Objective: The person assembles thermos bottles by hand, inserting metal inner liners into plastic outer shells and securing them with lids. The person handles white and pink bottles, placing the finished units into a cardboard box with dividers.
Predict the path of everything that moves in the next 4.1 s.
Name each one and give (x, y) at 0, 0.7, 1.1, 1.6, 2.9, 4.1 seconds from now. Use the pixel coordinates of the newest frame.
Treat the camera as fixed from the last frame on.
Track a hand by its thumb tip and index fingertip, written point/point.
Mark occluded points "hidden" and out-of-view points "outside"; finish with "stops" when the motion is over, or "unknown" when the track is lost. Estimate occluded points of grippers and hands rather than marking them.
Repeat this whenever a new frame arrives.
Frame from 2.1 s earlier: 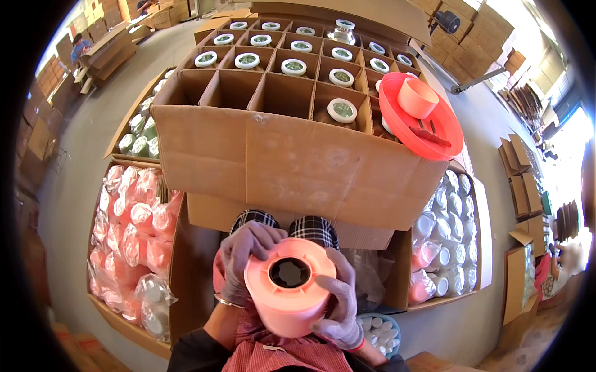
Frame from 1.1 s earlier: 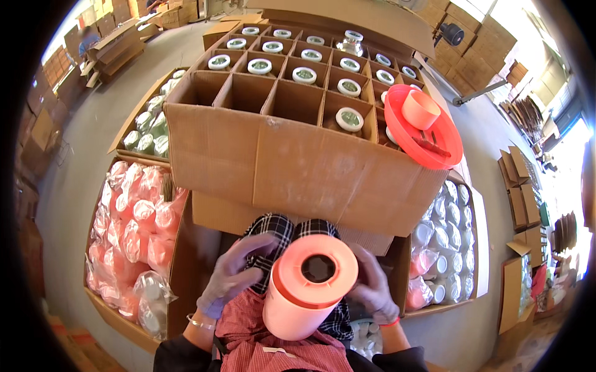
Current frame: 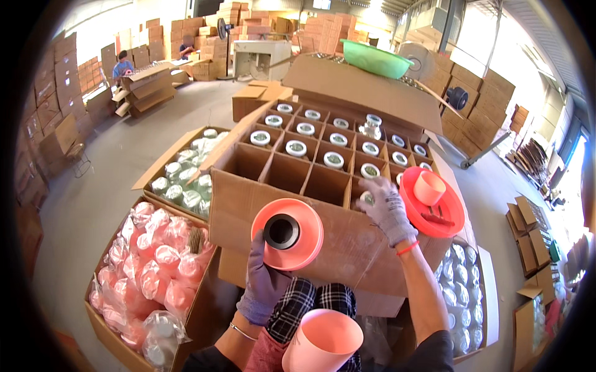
pink thermos base with black plug: (287, 233) (285, 216) (278, 240) (275, 303) (320, 273) (327, 332)
silver thermos liner: (368, 199) (382, 175) (348, 268) (322, 318) (321, 333) hidden
left hand: (256, 237)/(275, 227) (280, 230)/(314, 236) (333, 267)/(328, 237) (300, 305)/(302, 292) (294, 277)/(307, 271) (324, 346)/(338, 325)
right hand: (359, 202)/(364, 183) (389, 165)/(401, 141) (338, 321)/(357, 283) (330, 331)/(339, 291) (320, 298)/(320, 272) (336, 325)/(327, 308)

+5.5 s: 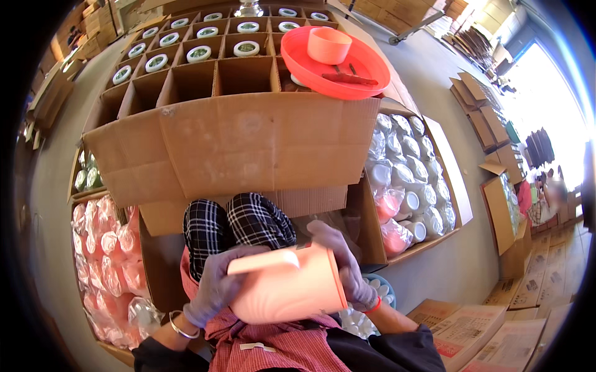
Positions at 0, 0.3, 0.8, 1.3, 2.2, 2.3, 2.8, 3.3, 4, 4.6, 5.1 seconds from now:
pink thermos shell: (284, 286) (278, 275) (268, 275) (252, 267) (187, 193) (188, 203) (188, 245) (186, 246) (193, 245) (202, 238) (145, 201)
pink thermos base with black plug: (333, 277) (326, 255) (318, 257) (289, 236) (174, 130) (189, 149) (224, 229) (228, 234) (232, 234) (250, 219) (117, 144)
red pronged wrench: (349, 78) (349, 78) (349, 78) (349, 78) (347, 79) (347, 79) (346, 82) (251, 214) (263, 217) (256, 212) (363, 59)
left hand: (253, 269)/(265, 255) (243, 250)/(258, 244) (247, 248)/(253, 238) (214, 235)/(230, 235) (172, 208)/(179, 192) (164, 205)/(176, 192) (154, 221)/(167, 224) (168, 206)/(184, 213) (172, 208)/(186, 215) (183, 219)/(187, 210) (162, 217)/(168, 207)
right hand: (333, 269)/(320, 233) (328, 271)/(310, 229) (327, 296)/(290, 231) (295, 301)/(253, 236) (314, 58)/(326, 43) (331, 62)/(341, 47) (338, 86)/(339, 76) (262, 244)/(248, 239) (264, 236)/(251, 231) (243, 224)/(255, 210) (363, 71)/(369, 57)

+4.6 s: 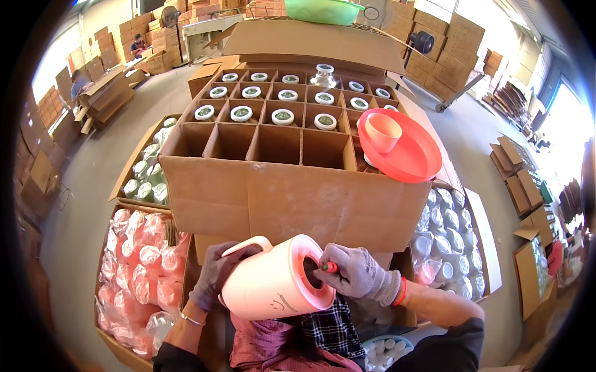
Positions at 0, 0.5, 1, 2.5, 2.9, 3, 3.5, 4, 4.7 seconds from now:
pink thermos shell: (270, 281) (225, 238) (222, 205) (316, 275) (295, 278) (298, 280) (297, 269) (228, 276) (253, 267)
pink thermos base with black plug: (312, 272) (199, 178) hidden hidden hidden hidden hidden hidden (179, 253)
pink cup lid: (383, 133) (383, 133) (376, 115) (305, 344) (305, 344) (305, 344) (305, 344) (287, 340) (331, 273)
red pronged wrench: (329, 268) (422, 145) (423, 155) stops
white stopper: hidden hidden hidden (360, 309) (364, 299) (366, 298) (314, 285) (274, 291) hidden
left hand: (251, 261)/(253, 254) (233, 255)/(239, 248) (252, 251)/(253, 238) (293, 312)/(302, 298) (298, 322)/(315, 314) (309, 323)/(322, 312) (273, 306)/(283, 295) (222, 311)/(231, 301) (239, 297)/(232, 285)
right hand: (315, 276)/(326, 266) (420, 155)/(426, 141) (364, 129)/(390, 96) (351, 314)/(373, 293) (339, 305)/(372, 271) (340, 297)/(362, 273) (357, 325)/(363, 256) (278, 357)/(283, 316) (336, 251)/(308, 251)

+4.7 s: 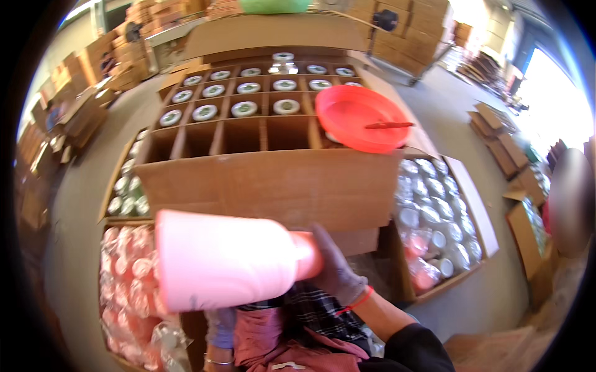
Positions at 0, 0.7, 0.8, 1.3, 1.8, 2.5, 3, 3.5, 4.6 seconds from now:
pink thermos shell: (228, 261) (222, 257) (254, 276) (296, 320) hidden hidden (284, 319) stops
pink cup lid: (305, 256) (295, 245) (293, 241) (256, 285) (270, 265) (279, 276) (279, 276) (279, 276) (276, 283)
clear plastic bag: hidden hidden hidden hidden (448, 259) (424, 234) (283, 159) (281, 157) (298, 309)
left hand: (229, 296)/(220, 285) (193, 270)/(199, 253) (208, 268)/(198, 245) (226, 329)/(225, 308) (252, 276)/(239, 249) (274, 239)/(262, 209) (274, 253)/(244, 194) (268, 212)/(266, 196) (253, 329)/(256, 312)
right hand: (306, 233)/(281, 238) (294, 240)/(281, 221) (295, 216)/(266, 225) (350, 259)/(350, 244) (448, 274)/(461, 272) (410, 248)/(399, 244) (303, 96)/(286, 95) (318, 212)/(341, 181) (341, 355)/(335, 350)

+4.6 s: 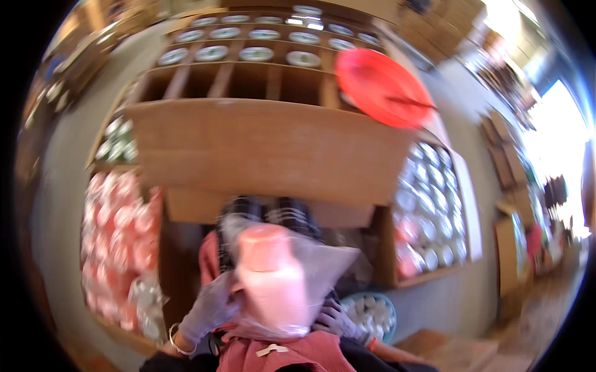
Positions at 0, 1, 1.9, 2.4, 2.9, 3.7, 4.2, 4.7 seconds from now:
pink thermos shell: (272, 291) (378, 219) (413, 248) (426, 259) stops
pink cup lid: (264, 247) hidden hidden (469, 251) hidden hidden hidden hidden
clear plastic bag: (284, 279) (379, 219) (415, 249) (428, 261) stops
white thermos shell: hidden (414, 258) (443, 243) (305, 205) (254, 224) (278, 281) (277, 278) (274, 272)
white cup lid: hidden (426, 259) (437, 287) (362, 267) (378, 91) (370, 75) stops
grey thermos base with black plug: hidden hidden (473, 205) (301, 150) (229, 165) (275, 246) (277, 238) (256, 181)
left hand: (234, 294)/(239, 276) (336, 237)/(338, 228) (432, 211)/(429, 196) (269, 179)/(275, 164) (219, 186)/(226, 177) (229, 222)/(251, 216) (237, 262)/(239, 219) (246, 201)/(258, 196)
right hand: (318, 332)/(313, 326) (417, 265)/(430, 246) (447, 294)/(438, 279) (361, 281)/(361, 285) (373, 122)/(393, 69) (304, 276)/(298, 256) (317, 255)/(315, 232) (249, 191)/(246, 165)

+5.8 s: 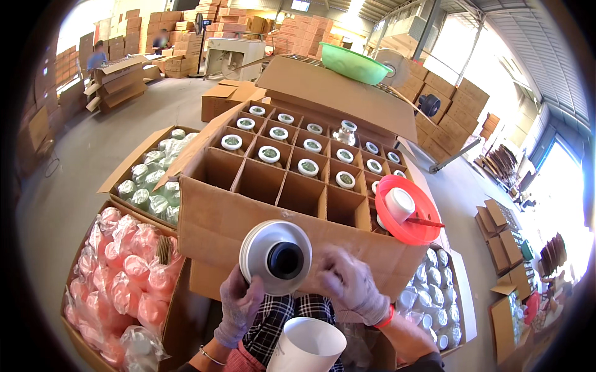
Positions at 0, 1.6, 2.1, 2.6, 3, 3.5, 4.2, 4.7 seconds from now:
white thermos shell: (305, 349) (305, 349) (305, 349) (285, 363) (263, 358) (273, 351) (300, 357) (304, 358)
grey thermos base with black plug: (276, 258) (340, 200) (340, 200) (340, 200) (340, 200) (340, 200) (340, 200) (340, 192)
silver thermos liner: (308, 167) (318, 151) (311, 276) (264, 339) (293, 350) (293, 345) (305, 346) (305, 347)
left hand: (260, 280)/(259, 261) (317, 309)/(324, 298) (261, 244)/(281, 238) (264, 357)/(265, 321) (231, 369)/(231, 336) (263, 356)/(264, 325) (299, 354)/(296, 335) (309, 319)/(308, 304)
right hand: (314, 277)/(314, 252) (320, 142)/(327, 125) (316, 320)/(336, 275) outside/(325, 359) outside/(281, 330) (275, 366)/(283, 319) (336, 352)/(337, 344) (335, 205)/(328, 182)

